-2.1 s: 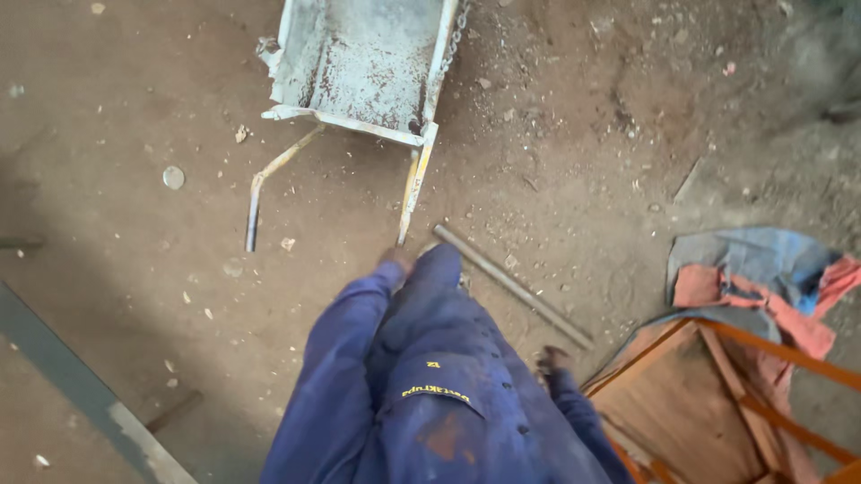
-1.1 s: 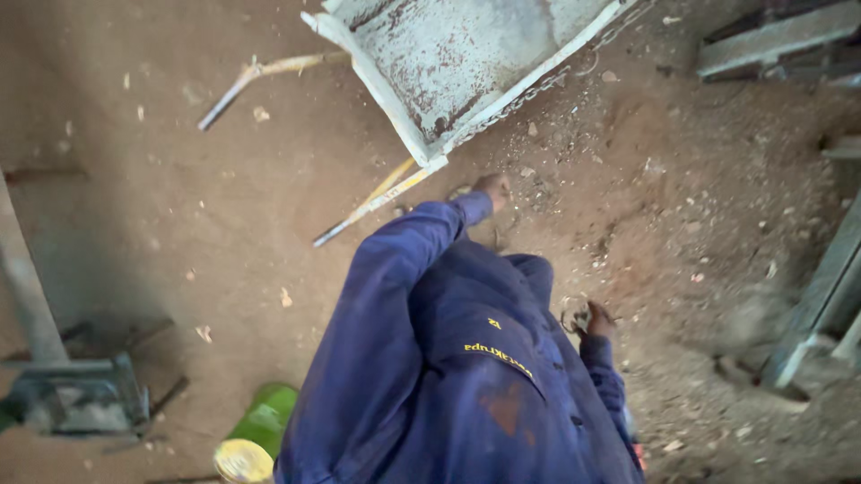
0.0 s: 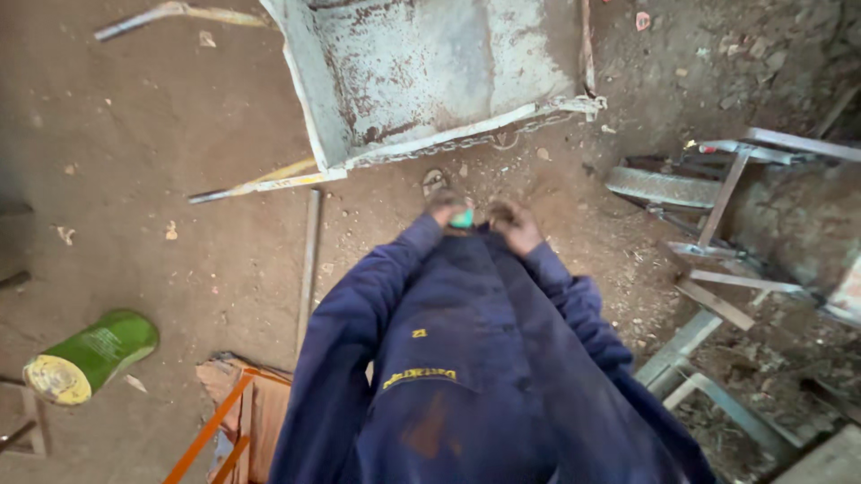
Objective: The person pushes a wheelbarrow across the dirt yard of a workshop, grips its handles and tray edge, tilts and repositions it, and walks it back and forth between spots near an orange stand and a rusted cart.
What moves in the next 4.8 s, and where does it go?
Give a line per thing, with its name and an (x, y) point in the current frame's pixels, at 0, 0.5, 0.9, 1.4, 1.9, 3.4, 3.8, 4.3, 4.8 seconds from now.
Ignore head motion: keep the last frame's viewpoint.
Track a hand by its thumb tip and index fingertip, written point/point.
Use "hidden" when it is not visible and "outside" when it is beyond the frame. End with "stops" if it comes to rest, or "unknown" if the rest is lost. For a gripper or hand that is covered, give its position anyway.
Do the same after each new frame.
worn grey and yellow metal wheelbarrow: (424, 67) (449, 87) (471, 69) (469, 59) (437, 63) (319, 146) stops
small green and silver tape measure: (461, 218) (384, 276) hidden hidden hidden (454, 325) (453, 317) (441, 301) (430, 320)
left hand: (470, 202)/(470, 193) (378, 247)/(382, 259) (487, 284)/(482, 289) (496, 284)/(492, 292) (456, 293)/(453, 297) (440, 288)/(439, 290) (442, 283)/(439, 283) (433, 279)/(433, 279) (424, 297)/(421, 297)
right hand: (495, 220)/(494, 199) (596, 114)/(597, 111) (573, 93)/(573, 94) (566, 98)/(570, 103) (545, 116)/(553, 114) (442, 179)/(433, 166) (502, 166)/(504, 155) (506, 172)/(506, 159) (501, 158)/(505, 151)

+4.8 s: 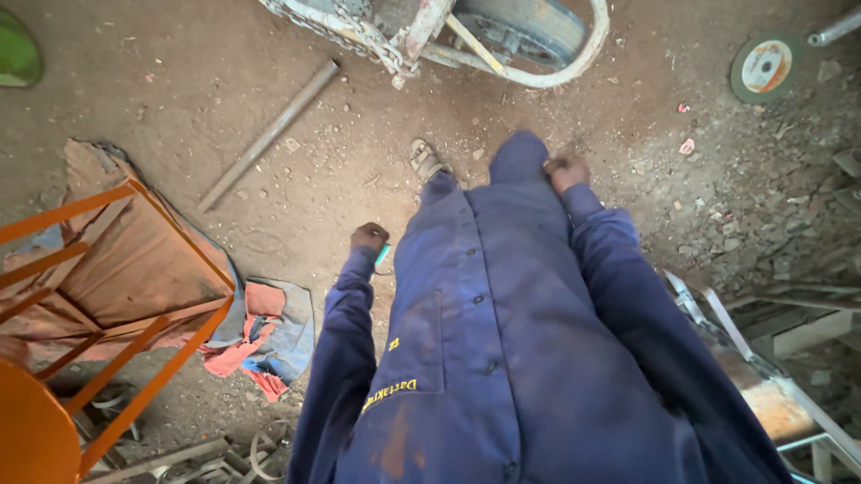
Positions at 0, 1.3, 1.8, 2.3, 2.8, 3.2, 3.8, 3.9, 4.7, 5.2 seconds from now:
worn grey and yellow metal wheelbarrow: (424, 27) outside outside outside outside outside outside (462, 5) outside outside
left hand: (390, 229)/(387, 227) (470, 249)/(467, 246) (466, 244)/(462, 241) (461, 248)/(458, 243) (475, 248)/(472, 242) (479, 254)/(474, 248) (490, 255)/(486, 250) (496, 254)/(491, 252) (479, 235)/(473, 230) (480, 260)/(477, 254)
right hand: (542, 161)/(548, 158) (553, 91)/(543, 44) (539, 66)/(525, 37) (544, 75)/(530, 51) (540, 67)/(527, 34) (526, 56)/(508, 24) (583, 73)/(558, 53) (580, 77)/(560, 56) (559, 75)/(557, 46) (519, 36)/(521, 10)

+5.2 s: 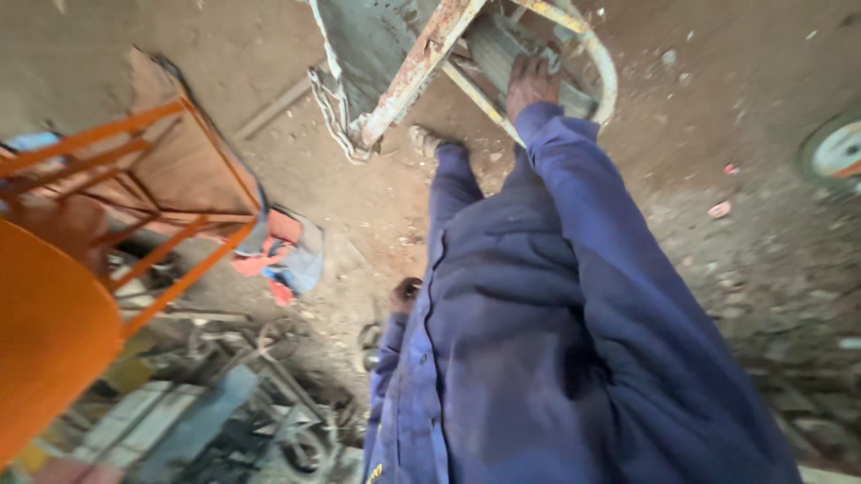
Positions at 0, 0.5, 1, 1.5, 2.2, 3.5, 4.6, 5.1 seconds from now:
worn grey and yellow metal wheelbarrow: (430, 65) (425, 59) (426, 53) (444, 34) (475, 13) outside outside (389, 15)
small green and silver tape measure: hidden hidden hidden (417, 296) (439, 287) (453, 271) hidden hidden
left hand: (423, 283)/(424, 275) (412, 300)/(410, 292) (419, 289)/(418, 279) (422, 268)/(420, 260) (443, 262)/(439, 257) (437, 247)/(439, 245) (396, 252)/(398, 252) (402, 255)/(405, 254)
right hand: (515, 83)/(525, 52) (510, 78)/(522, 53) (562, 119)/(576, 99) (575, 120)/(620, 98) (576, 117)/(621, 107) (476, 2)/outside outside/(479, 8) (455, 5)/(465, 18)

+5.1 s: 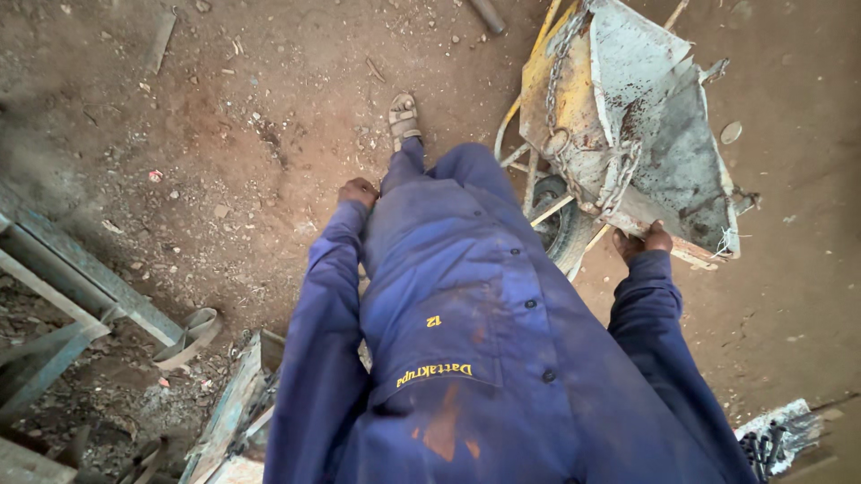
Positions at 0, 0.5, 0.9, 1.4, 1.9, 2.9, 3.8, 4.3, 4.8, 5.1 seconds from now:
worn grey and yellow metal wheelbarrow: (626, 141) (622, 141) (617, 141) (618, 144) (618, 143) (620, 138) (622, 152) (616, 168) stops
small green and silver tape measure: hidden hidden (372, 203) (370, 201) (369, 203) (371, 200) (361, 197) (352, 179) (375, 179) (365, 173)
left hand: (379, 188)/(376, 187) (378, 183)/(377, 182) (377, 185)/(373, 184) (375, 180)/(372, 179) (374, 183)/(371, 183) (378, 184)/(373, 181) (377, 174)/(373, 172) (378, 156)/(374, 153) (407, 160)/(404, 160) (399, 159)/(398, 156)
right hand: (659, 214)/(638, 209) (659, 215)/(639, 212) (658, 216)/(634, 211) (658, 216)/(632, 210) (655, 217)/(632, 211) (654, 218)/(631, 212) (640, 218)/(627, 214) (634, 211)/(622, 211) stops

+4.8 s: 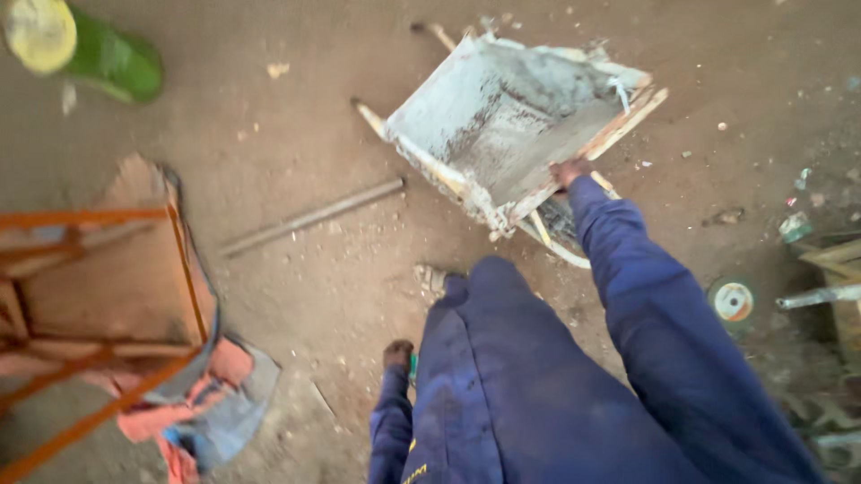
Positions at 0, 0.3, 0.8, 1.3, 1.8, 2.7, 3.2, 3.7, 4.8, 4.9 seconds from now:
worn grey and yellow metal wheelbarrow: (522, 141) (522, 141) (525, 154) (525, 154) (525, 154) (525, 154) (535, 145) (512, 143) (516, 123) (518, 124)
small green and silver tape measure: (413, 364) (403, 371) (443, 418) (462, 426) (482, 331) (761, 311) (783, 306) (860, 182) outside outside
left hand: (413, 333)/(415, 333) (408, 340)/(408, 337) (447, 386)/(447, 383) (478, 381)/(477, 380) (504, 312)/(496, 308) (790, 311)/(779, 297) (658, 152)/(647, 140) (617, 95)/(589, 106) (615, 113)/(597, 132) (620, 109)/(604, 128)
right hand: (542, 156)/(554, 165) (543, 160)/(560, 162) (552, 306)/(556, 304) (607, 357)/(606, 349) (605, 339)/(607, 341) (761, 299)/(735, 296) (768, 296)/(764, 297) (833, 177)/(833, 179) outside outside

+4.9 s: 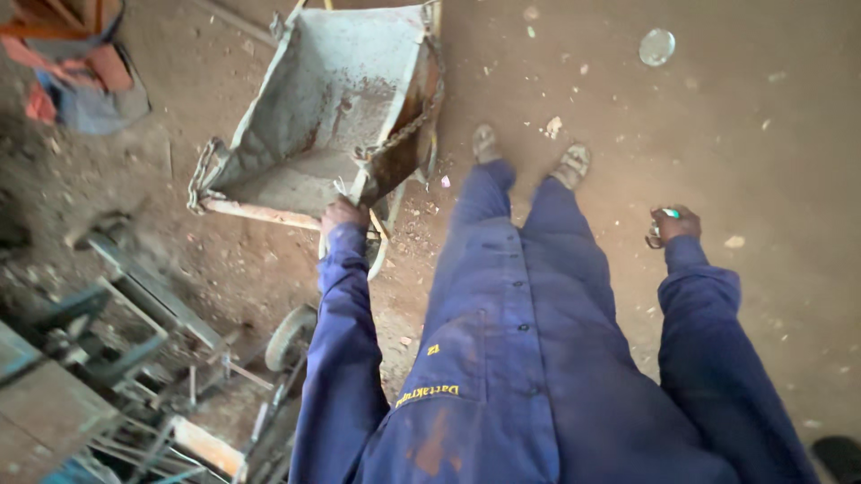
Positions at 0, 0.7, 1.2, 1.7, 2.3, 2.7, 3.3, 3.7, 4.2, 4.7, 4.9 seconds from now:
worn grey and yellow metal wheelbarrow: (334, 132) (335, 140) (298, 138) (275, 138) (240, 124) stops
small green and silver tape measure: (670, 214) (572, 100) (576, 54) (514, 65) outside outside outside outside outside (315, 54) (317, 6)
left hand: (366, 205)/(345, 205) (376, 191)/(378, 194) (324, 199)/(327, 198) (239, 200)/(211, 210) (411, 127)/(401, 132) (407, 103)/(410, 113) (311, 105)/(317, 115) (411, 121)/(422, 128) (420, 136)/(424, 135) (440, 198)/(431, 205) (441, 202)/(405, 212)
right hand: (649, 204)/(655, 205) (548, 105)/(556, 100) (550, 67)/(561, 58) (492, 73)/(498, 66) outside outside outside outside outside (327, 74)/(327, 68) (329, 36)/(331, 24)

